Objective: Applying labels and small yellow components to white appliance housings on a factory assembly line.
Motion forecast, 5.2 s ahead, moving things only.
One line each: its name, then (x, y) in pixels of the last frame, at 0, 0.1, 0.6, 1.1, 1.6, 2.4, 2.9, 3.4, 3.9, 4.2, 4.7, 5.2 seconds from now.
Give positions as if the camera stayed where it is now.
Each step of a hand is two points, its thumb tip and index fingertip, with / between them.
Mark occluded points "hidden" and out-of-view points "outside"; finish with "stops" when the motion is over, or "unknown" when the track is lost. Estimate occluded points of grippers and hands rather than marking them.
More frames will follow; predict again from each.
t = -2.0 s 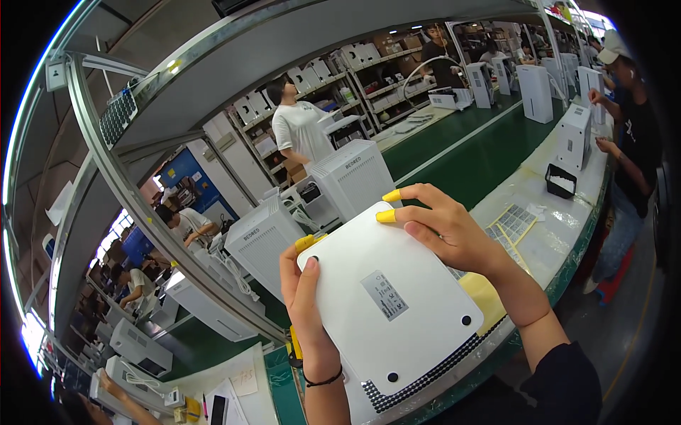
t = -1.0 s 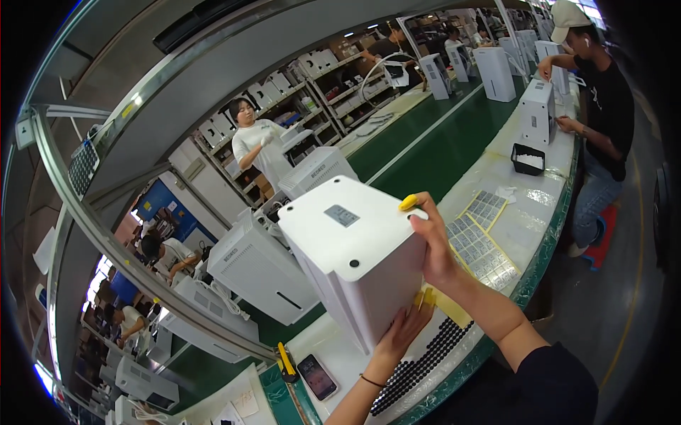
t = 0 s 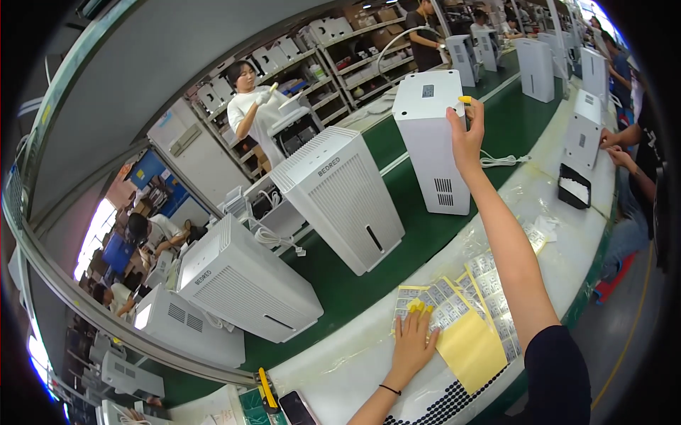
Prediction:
white dehumidifier: (436, 143) (431, 146) (432, 146) (453, 135) stops
white dehumidifier: (340, 199) (340, 199) (340, 199) (344, 198) (363, 190) (395, 274) (319, 352) (294, 384) (285, 395) stops
yellow sheet of silver labels: (463, 340) (463, 340) (463, 340) (463, 340) (463, 340) (463, 340) (463, 340) (463, 340) (445, 340) (446, 342) (457, 391) (450, 403)
left hand: (437, 331)/(427, 313) (436, 331)/(426, 314) (437, 332)/(428, 314) (437, 329)/(428, 312) (368, 280)/(383, 270) (328, 330)/(358, 302) outside/(284, 409) outside outside outside/(450, 419) (447, 417)/(425, 391) (437, 409)/(438, 394)
right hand: (449, 111)/(461, 101) (442, 111)/(454, 101) (438, 93)/(464, 86) (360, 120)/(378, 117) (422, 140)/(414, 130) (522, 279)/(514, 263) (381, 308)/(356, 310) (356, 330)/(355, 319) (428, 323)/(430, 279) (428, 320)/(430, 277) (456, 424)/(455, 373) (448, 417)/(438, 419)

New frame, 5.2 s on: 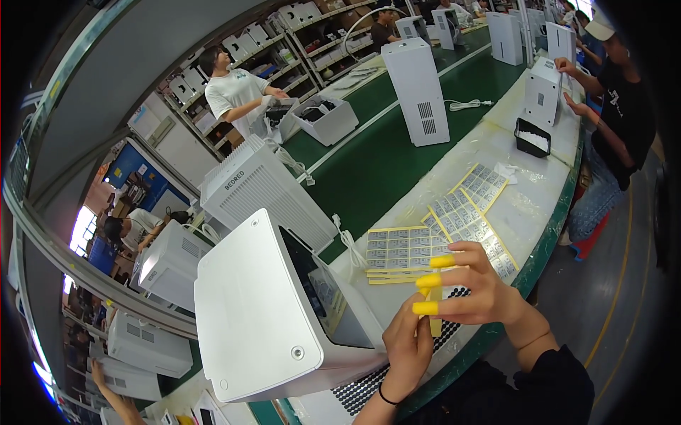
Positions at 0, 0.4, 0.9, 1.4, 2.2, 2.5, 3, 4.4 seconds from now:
white dehumidifier: (279, 313) (279, 313) (279, 313) (279, 313) (308, 348) (326, 357) (323, 364) (318, 363)
yellow sheet of silver labels: (435, 313) (445, 324) (454, 296) (431, 296) stops
silver rating label: hidden hidden (452, 203) (424, 183) (284, 350) (292, 395) (295, 405) (290, 397)
left hand: (423, 316)/(420, 295) (433, 311)/(431, 290) (424, 284)/(423, 268) (367, 406)/(353, 414) outside/(204, 405) outside/(228, 421) outside outside
right hand: (434, 313)/(423, 308) (437, 304)/(433, 301) (472, 248)/(479, 205) (440, 193)/(444, 178) (238, 358)/(215, 326) (246, 408)/(216, 373) (256, 418)/(220, 386) (252, 406)/(219, 377)

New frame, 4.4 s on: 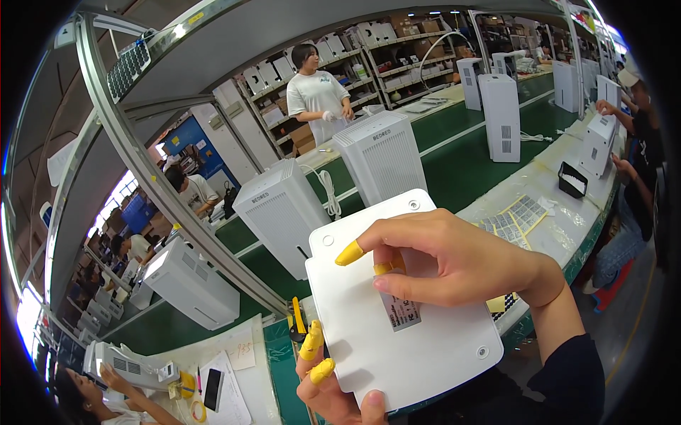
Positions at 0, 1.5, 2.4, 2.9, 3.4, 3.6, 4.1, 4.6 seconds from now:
white dehumidifier: (402, 303) (369, 263) stops
silver rating label: (399, 304) (358, 227) stops
black round foot pad: hidden hidden (446, 212) (362, 175) (370, 176) stops
black round foot pad: hidden hidden hidden hidden (298, 294) (288, 261) (317, 199) (326, 197)
left hand: (382, 393)/(327, 357) (335, 324)/(295, 303) (453, 343)/(459, 323) (452, 362)/(459, 349) (289, 307)/(251, 302) (279, 275)/(245, 265) (303, 209)/(288, 188) (310, 209)/(305, 190)
right hand: (387, 289)/(362, 262) (466, 330)/(460, 327) (450, 222)/(454, 212) (371, 180)/(374, 174) (372, 179)/(374, 171) (378, 180)/(379, 173) stops

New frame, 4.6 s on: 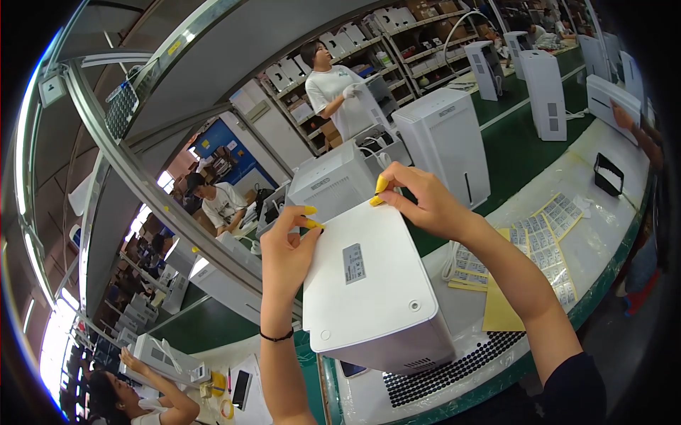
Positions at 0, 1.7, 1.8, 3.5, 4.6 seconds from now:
white dehumidifier: (375, 287) (375, 287) (375, 287) (578, 63) (515, 101)
silver rating label: (353, 263) (353, 263) (353, 263) (557, 0) (502, 52)
black round foot pad: (376, 202) (383, 204) (383, 204) hidden (496, 43)
black round foot pad: (321, 228) (323, 235) (323, 235) outside (486, 64)
black round foot pad: hidden (327, 333) (324, 335) (554, 47) (516, 76)
left hand: (315, 232)/(308, 213) (322, 334)/(303, 307) (321, 339)/(299, 315) (557, 296)/(560, 264) (521, 324)/(510, 313)
right hand: (386, 199)/(388, 192) (433, 334)/(430, 307) (432, 334)/(429, 307) unknown

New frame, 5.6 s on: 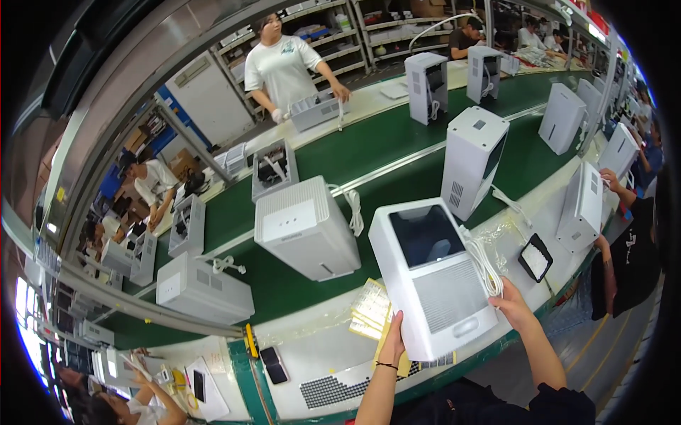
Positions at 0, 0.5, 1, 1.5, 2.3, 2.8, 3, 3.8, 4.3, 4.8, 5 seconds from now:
white dehumidifier: (431, 276) (388, 314) (392, 337) (402, 356) (400, 361) (396, 360) (398, 358) (357, 347) (347, 354) stops
left hand: (400, 310)/(405, 306) (405, 382)/(376, 354) (409, 355)/(404, 331) (385, 404)/(347, 377) (388, 392)/(341, 370) (369, 390)/(342, 371) (347, 390)/(337, 382) (361, 388)/(363, 376) (341, 394)/(329, 387) stops
right hand: (490, 295)/(488, 278) (414, 295)/(404, 295) (403, 316)/(399, 306) (415, 356)/(414, 333) (442, 352)/(438, 333) (459, 331)/(455, 316) (453, 358)/(449, 337) (409, 339)/(399, 318) (374, 407)/(370, 403) (373, 384)/(366, 373) (371, 382)/(366, 373)

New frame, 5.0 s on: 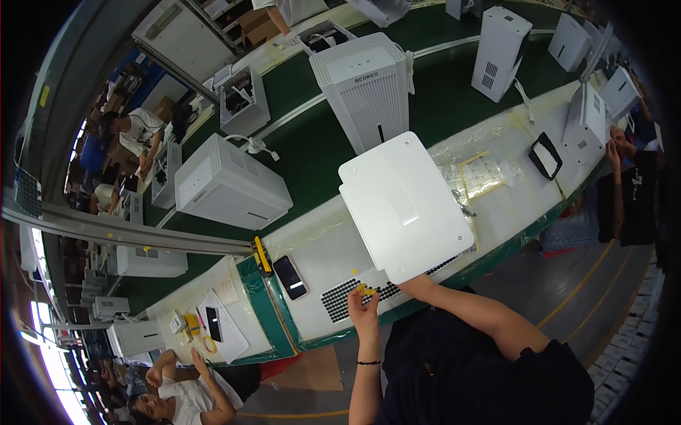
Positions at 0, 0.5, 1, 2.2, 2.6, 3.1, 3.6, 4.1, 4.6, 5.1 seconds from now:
black round foot pad: hidden (332, 250) (340, 182) (321, 192) (320, 196) (325, 193) (318, 199) stops
black round foot pad: hidden hidden hidden hidden hidden hidden (442, 252) (432, 261) stops
black round foot pad: hidden hidden hidden hidden hidden hidden (349, 285) (358, 298) (366, 292) (368, 291)
left hand: (378, 296)/(362, 288) (329, 253)/(307, 242) (335, 188)/(323, 173) (334, 211)/(329, 194) (333, 213)/(329, 195) (337, 209)/(329, 194) (348, 290)/(322, 279) (357, 303)/(340, 291) (360, 297)/(346, 281) (365, 308)/(352, 308)
right hand: (399, 281)/(393, 271) (394, 284)/(391, 281) (391, 301)/(389, 295) (392, 159)/(393, 150) (400, 167)/(400, 153) (384, 156)/(392, 135) (446, 254)/(450, 244) (436, 279)/(442, 263) (430, 280)/(431, 268) (432, 262)/(437, 219)

